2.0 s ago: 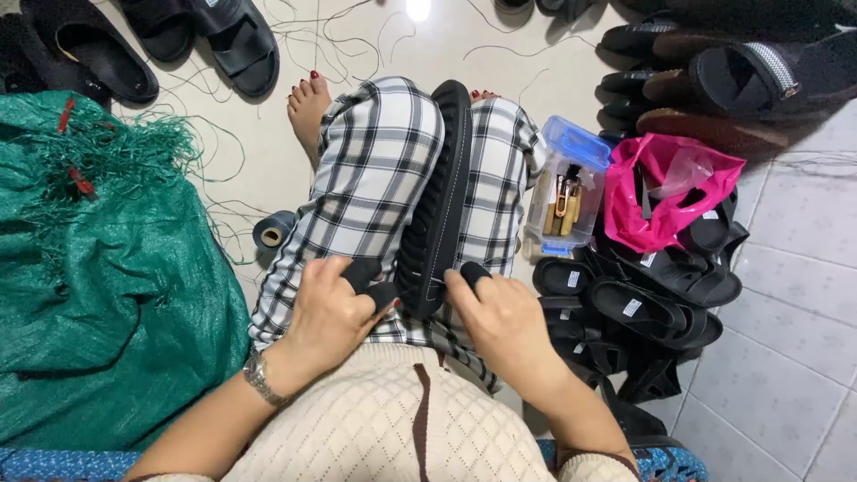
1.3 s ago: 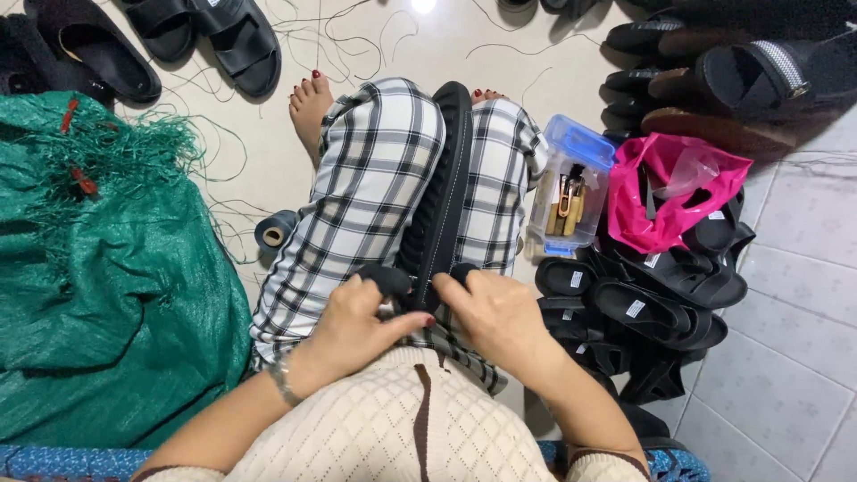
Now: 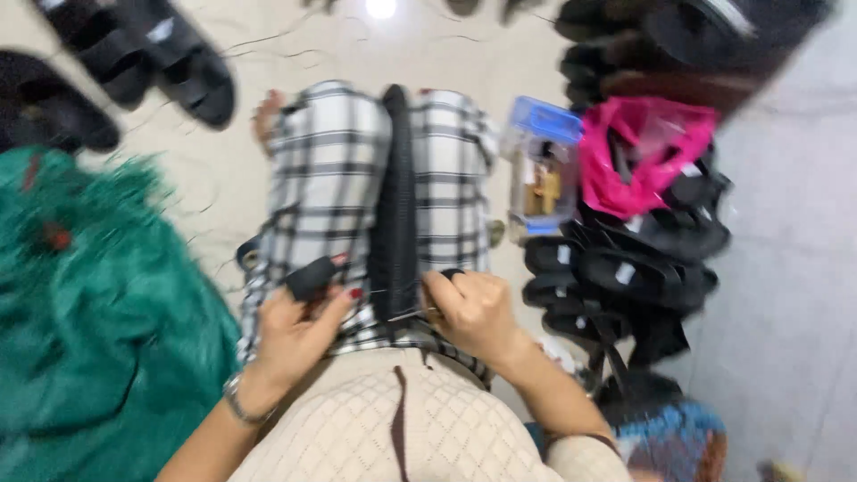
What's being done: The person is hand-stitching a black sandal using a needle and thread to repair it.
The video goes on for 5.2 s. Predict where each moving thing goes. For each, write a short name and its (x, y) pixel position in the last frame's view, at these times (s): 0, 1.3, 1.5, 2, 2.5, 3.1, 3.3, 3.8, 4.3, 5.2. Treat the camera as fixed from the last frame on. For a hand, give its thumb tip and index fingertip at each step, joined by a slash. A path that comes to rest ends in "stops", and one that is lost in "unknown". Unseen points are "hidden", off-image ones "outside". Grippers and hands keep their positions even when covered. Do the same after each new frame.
wooden-handled stitching awl: (431, 309) (449, 257) (501, 229) (427, 290) (423, 291) (407, 291) (404, 291) (417, 301) (471, 300) (455, 303)
thin stitching thread: (388, 293) (397, 291) (390, 303) (377, 301) (377, 301) (367, 302) (374, 298) (376, 298) (393, 299) (411, 287)
left hand: (353, 298)/(344, 292) (373, 340)/(335, 365) (321, 351)/(324, 367) (371, 336)/(364, 226) (381, 331)/(374, 233) (358, 316)/(342, 309) (351, 324)/(364, 322) (396, 326)/(354, 334) (400, 332)/(372, 254) (410, 322)/(369, 296)
right hand: (433, 279)/(422, 276) (414, 242)/(412, 257) (477, 215)/(479, 204) (431, 303)/(396, 286) (433, 306)/(394, 287) (406, 295)/(406, 280) (409, 305)/(409, 291) (443, 324)/(401, 285) (446, 328)/(449, 330) (444, 309)/(445, 301)

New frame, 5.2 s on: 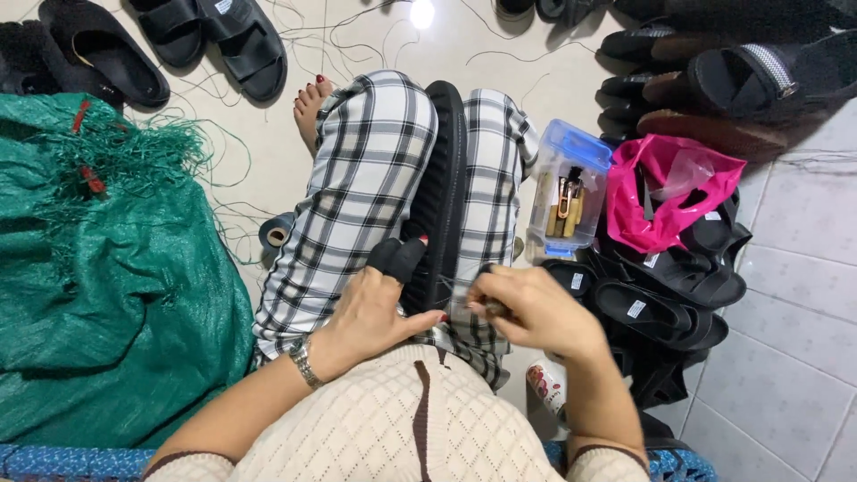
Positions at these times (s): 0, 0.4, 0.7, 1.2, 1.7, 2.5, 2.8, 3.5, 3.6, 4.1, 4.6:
wooden-handled stitching awl: (490, 307) (471, 301) (545, 284) (561, 332) (477, 306) (532, 293) (502, 284) (460, 312) (482, 306) (703, 289) (513, 272)
thin stitching thread: (446, 285) (419, 279) (432, 281) (430, 285) (435, 290) (432, 285) (436, 277) (432, 286) (435, 283) (427, 284) (428, 285)
left hand: (437, 319)/(399, 288) (380, 287)/(375, 287) (340, 267)/(306, 280) (425, 312)/(405, 240) (431, 318)/(415, 239) (348, 271)/(328, 221) (427, 320)/(402, 242) (390, 286)/(389, 252) (382, 280)/(376, 247) (197, 246)/(182, 209) (410, 303)/(404, 295)
right hand: (478, 311)/(480, 304) (488, 281)/(487, 265) (523, 270)/(521, 257) (509, 345)/(519, 352) (448, 303)/(451, 307) (496, 291)/(498, 263) (484, 268)/(474, 259) (472, 311)/(455, 273) (465, 301)/(458, 278) (695, 272)/(730, 243) (489, 270)/(480, 287)

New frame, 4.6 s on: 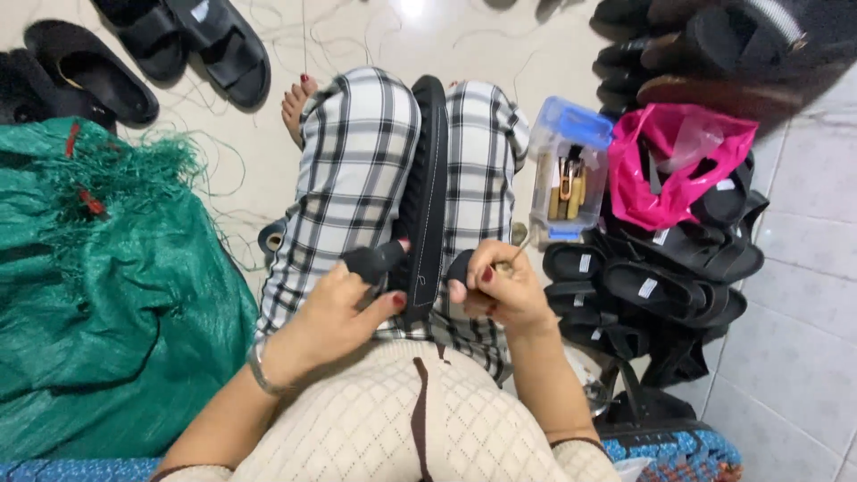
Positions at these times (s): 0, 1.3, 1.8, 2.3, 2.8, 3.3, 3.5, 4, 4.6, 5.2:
black sandal with white stitching: (422, 199) (422, 199) (422, 240) (422, 240) (422, 242) (422, 245) (422, 232) (422, 232) (422, 229) (416, 237)
wooden-handled stitching awl: (506, 265) (619, 290) (457, 294) (454, 291) (453, 290) (445, 293) (441, 292) (435, 285) (478, 299) (447, 313)
thin stitching thread: (422, 283) (412, 294) (416, 299) (416, 299) (416, 299) (416, 299) (412, 292) stops
left hand: (401, 303)/(397, 295) (336, 310)/(327, 315) (402, 334)/(404, 227) (402, 340)/(407, 233) (414, 332)/(411, 242) (414, 335)/(413, 242) (400, 317)/(372, 301) (399, 309)/(398, 289) (431, 325)/(387, 300) (400, 305)/(378, 302)
right hand: (481, 265)/(474, 283) (607, 290)/(604, 262) (460, 313)/(432, 283) (457, 307)/(425, 280) (453, 308)/(428, 282) (442, 308)/(425, 290) (447, 310)/(425, 293) (443, 293)/(437, 283) (446, 313)/(445, 309) (466, 310)/(452, 295)

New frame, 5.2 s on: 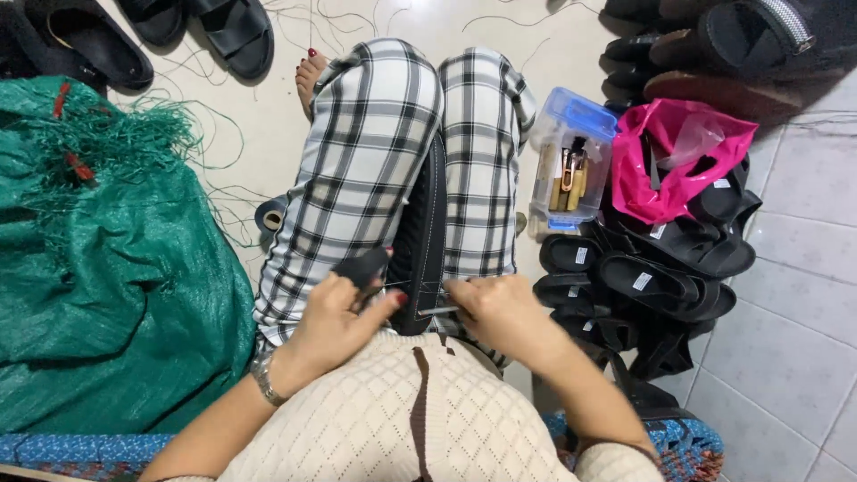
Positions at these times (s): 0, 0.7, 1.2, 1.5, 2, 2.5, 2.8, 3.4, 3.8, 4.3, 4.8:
wooden-handled stitching awl: (449, 309) (485, 303) (478, 263) (488, 278) (464, 278) (450, 288) (442, 287) (448, 293) (505, 306) (457, 302) (693, 259)
thin stitching thread: (418, 284) (420, 288) (422, 279) (414, 283) (410, 285) (410, 285) (400, 286) (407, 285) (424, 282) stops
left hand: (402, 300)/(379, 296) (377, 342)/(379, 340) (378, 337)/(341, 354) (207, 224)/(180, 216) (398, 325)/(403, 218) (405, 325)/(421, 226) (392, 290)/(362, 288) (418, 314)/(379, 309) (398, 308)/(343, 290) (427, 318)/(411, 254) (233, 240)/(206, 262)
right hand: (467, 307)/(454, 292) (457, 305)/(456, 306) (448, 257)/(450, 263) (476, 295)/(457, 257) (467, 293)/(432, 275) (454, 300)/(422, 273) (449, 296)/(422, 277) (466, 309)/(438, 277) (461, 312)/(476, 264) (474, 304)/(463, 290) (684, 244)/(708, 217)

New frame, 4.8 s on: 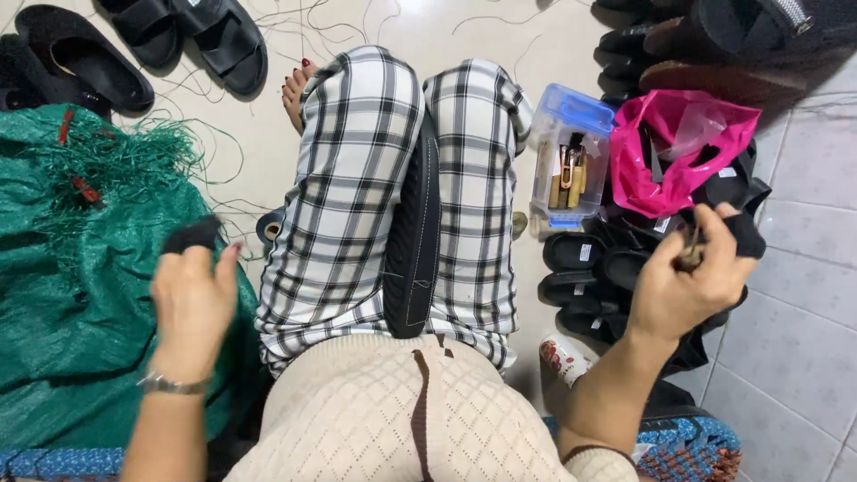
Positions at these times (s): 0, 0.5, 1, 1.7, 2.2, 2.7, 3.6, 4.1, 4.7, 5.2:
wooden-handled stitching awl: (691, 252) (488, 285) (541, 225) (461, 276) (450, 281) (435, 280) (437, 287) (439, 291) (508, 315) (481, 282)
thin stitching thread: (420, 283) (420, 285) (419, 277) (405, 279) (405, 279) (401, 287) (402, 277) (395, 275) (420, 277) (422, 276)
left hand: (233, 250)/(208, 273) (388, 301)/(412, 303) (308, 325)/(301, 339) (401, 315)/(402, 211) (405, 316)/(416, 218) (368, 318)/(381, 301) (394, 291)/(393, 271) (370, 268)/(373, 271) (361, 298)/(313, 257) (426, 313)/(394, 228)
right hand: (682, 236)/(704, 209) (454, 297)/(459, 308) (516, 229)/(534, 197) (464, 292)/(430, 272) (449, 291)/(421, 270) (436, 287)/(435, 281) (441, 288)/(423, 272) (447, 291)/(421, 274) (495, 318)/(464, 302) (451, 285)/(451, 288)

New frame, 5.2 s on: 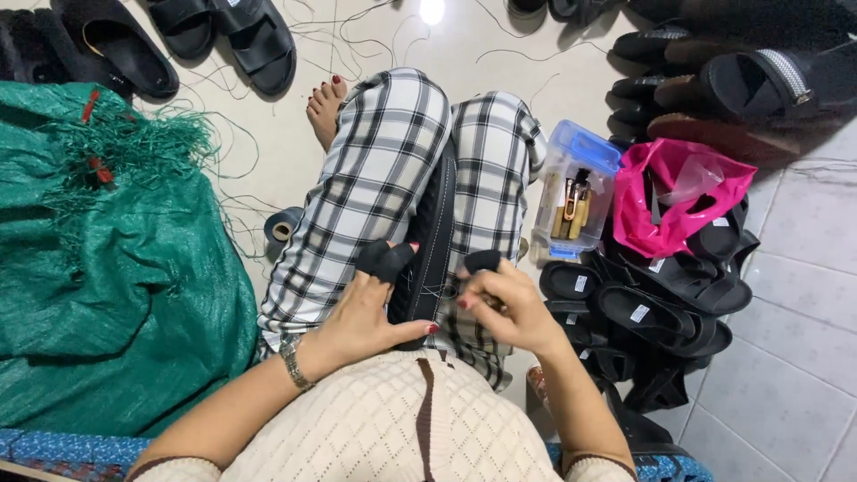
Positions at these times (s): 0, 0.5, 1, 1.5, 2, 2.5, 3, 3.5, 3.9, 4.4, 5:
wooden-handled stitching awl: (490, 301) (518, 324) (710, 285) (510, 289) (475, 259) (462, 279) (475, 302) (468, 291) (465, 298) (455, 293) (449, 290)
thin stitching thread: (433, 291) (442, 292) (436, 286) (435, 288) (429, 286) (424, 287) (417, 293) (417, 293) (417, 293) (417, 287) (416, 284)
left hand: (435, 327)/(409, 242) (433, 332)/(413, 252) (244, 247)/(234, 225) (405, 315)/(411, 308) (374, 336)/(334, 354) (422, 353)/(375, 321) (357, 286)/(336, 194) (402, 328)/(421, 226) (412, 331)/(435, 234) (415, 316)/(407, 257) (427, 325)/(404, 296)
right hand: (462, 302)/(461, 304) (494, 327)/(491, 330) (706, 270)/(731, 238) (488, 289)/(484, 303) (438, 244)/(489, 187) (434, 278)/(459, 210) (477, 313)/(447, 288) (467, 305)/(437, 281) (464, 312)/(437, 285) (457, 300)/(438, 285) (454, 297)/(445, 279)

